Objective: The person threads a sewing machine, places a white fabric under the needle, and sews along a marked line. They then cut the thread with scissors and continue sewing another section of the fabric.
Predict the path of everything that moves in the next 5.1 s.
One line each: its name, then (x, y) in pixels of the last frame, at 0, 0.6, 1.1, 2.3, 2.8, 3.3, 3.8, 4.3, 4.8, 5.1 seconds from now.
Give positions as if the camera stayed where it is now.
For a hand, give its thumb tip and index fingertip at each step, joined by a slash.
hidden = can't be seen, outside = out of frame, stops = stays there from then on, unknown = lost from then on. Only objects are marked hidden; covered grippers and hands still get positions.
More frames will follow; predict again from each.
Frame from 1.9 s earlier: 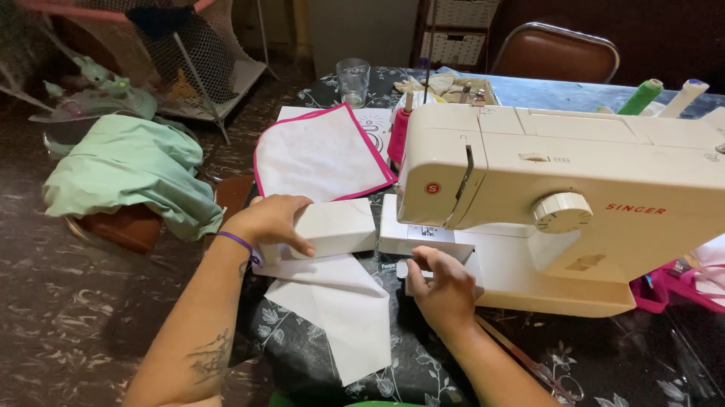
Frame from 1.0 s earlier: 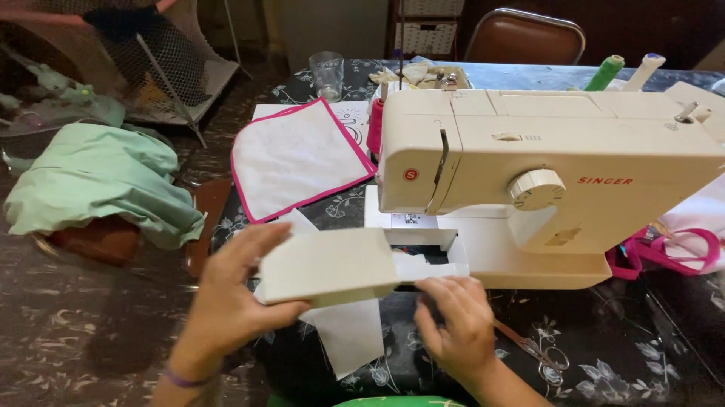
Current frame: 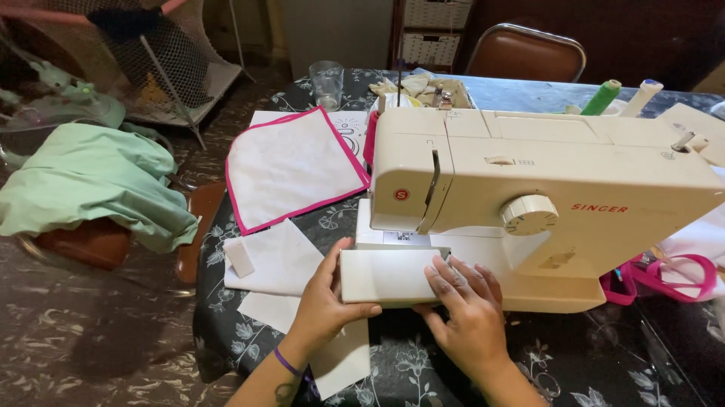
white sewing machine extension table: (394, 277) (382, 267) (389, 263) (384, 260) (402, 260) (404, 259) (393, 263) (395, 275) (396, 293) (396, 293)
small grey-white label strip: (239, 259) (239, 259) (239, 259) (239, 259) (239, 259) (239, 259) (239, 259) (239, 259) (262, 206) (274, 177)
left hand: (379, 308)/(346, 241) (371, 300)/(341, 236) (385, 301)/(350, 232) (360, 298)/(335, 234) (377, 298)/(348, 233) (384, 298)/(350, 232) (385, 297)/(348, 233) (373, 299)/(342, 235) (254, 253)/(249, 229) (277, 181)/(281, 169)
right hand: (418, 301)/(428, 272) (410, 297)/(420, 267) (426, 298)/(439, 266) (408, 296)/(417, 268) (424, 297)/(436, 267) (433, 293)/(439, 269) stops

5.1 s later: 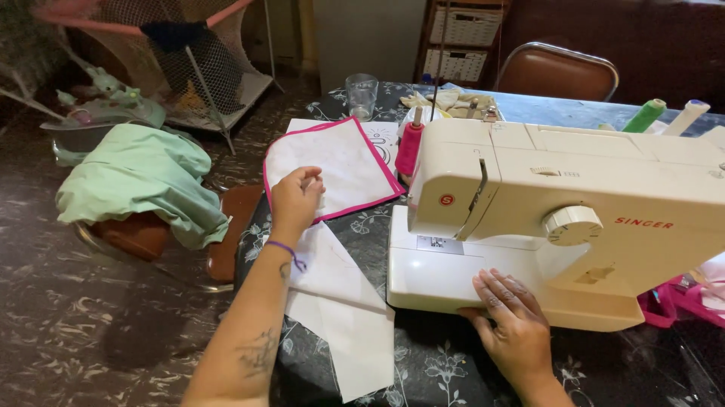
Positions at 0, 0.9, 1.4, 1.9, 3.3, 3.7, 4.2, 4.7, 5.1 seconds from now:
white fabric piece: (338, 300) (335, 308) (341, 349) (415, 371) (346, 325) (362, 307) (351, 306) (347, 300) (345, 298)
small grey-white label strip: (314, 181) (336, 196) stops
left hand: (316, 185)/(320, 174) (324, 248)/(320, 241) (365, 262)/(387, 238) (390, 295)/(382, 286) (427, 290)/(428, 258) (430, 278)/(432, 252) (431, 276)/(427, 246) (434, 277)/(427, 248) (434, 276)/(422, 242)
right hand: (465, 306)/(476, 280) (384, 344)/(384, 314) (352, 378)/(390, 257) (468, 296)/(450, 299) (433, 259)/(449, 275) (445, 242)/(473, 273) (453, 254)/(450, 247) (438, 236)/(447, 219) (443, 244)/(452, 262)

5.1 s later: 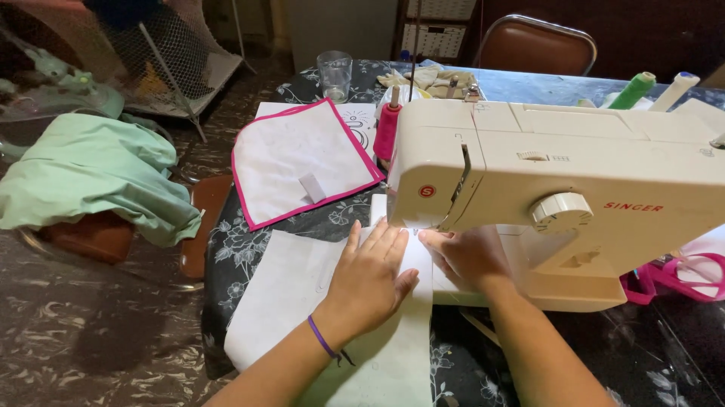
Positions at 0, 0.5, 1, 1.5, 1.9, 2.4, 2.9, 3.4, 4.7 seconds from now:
white fabric piece: (321, 306) (318, 305) (318, 303) (316, 304) (316, 305) (316, 306) (339, 329) (342, 320) (356, 313)
left hand: (417, 271)/(405, 234) (415, 269)/(403, 232) (419, 275)/(408, 235) (420, 276)/(409, 236) (419, 276)/(409, 235) (417, 278)/(411, 238) (420, 285)/(414, 246) (422, 282)/(400, 235) (428, 256)/(413, 201)
right hand: (426, 235)/(436, 254) (428, 238)/(432, 235) (457, 234)/(459, 239) (444, 202)/(443, 218) (442, 234)/(441, 248) (432, 259)/(431, 248) (416, 251)/(430, 262) (416, 251)/(432, 257) (459, 218)/(456, 227)

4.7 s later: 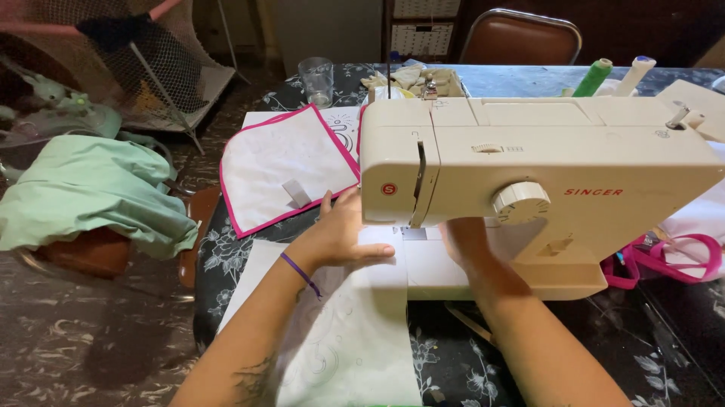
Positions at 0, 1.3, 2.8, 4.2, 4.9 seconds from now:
white fabric piece: (334, 314) (330, 324) (336, 333) stops
left hand: (400, 253)/(388, 201) (404, 262)/(387, 215) (396, 256)/(388, 247) stops
right hand: (438, 214)/(436, 224) (453, 227)/(453, 235) (398, 242)/(410, 248) (443, 215)/(434, 211) (445, 224)/(439, 221)

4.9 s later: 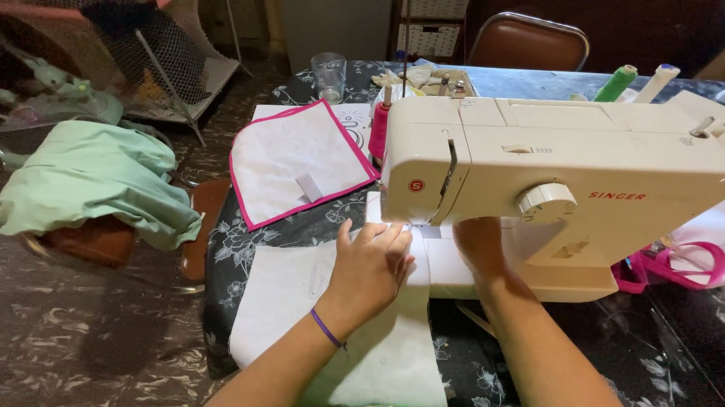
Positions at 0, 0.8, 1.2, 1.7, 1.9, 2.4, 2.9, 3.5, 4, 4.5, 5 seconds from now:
left hand: (411, 255)/(410, 239) (402, 256)/(399, 236) (401, 258)/(401, 236) (395, 251)/(393, 252) (401, 245)/(395, 246) (392, 258)/(404, 248) (399, 260)/(410, 230) stops
right hand: (458, 223)/(452, 221) (460, 228)/(456, 227) (459, 227)/(456, 226) (416, 307)/(437, 316) (414, 301)/(434, 324) (418, 294)/(430, 309) (413, 297)/(423, 307) (413, 297)/(421, 297) (519, 207)/(568, 211) (526, 212)/(574, 200) (414, 304)/(444, 329)

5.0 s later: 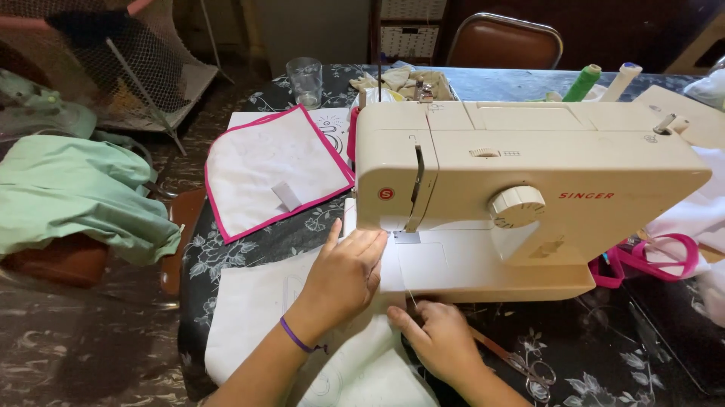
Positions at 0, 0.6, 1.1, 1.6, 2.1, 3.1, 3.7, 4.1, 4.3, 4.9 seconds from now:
right hand: (392, 312)/(423, 336) (386, 302)/(395, 310) (381, 305)/(392, 311) (378, 305)/(389, 310) (377, 304)/(388, 309) (381, 300)/(387, 300) (382, 298)/(386, 297) (380, 296)/(377, 286) (380, 295)/(378, 287) (385, 293)/(387, 294)

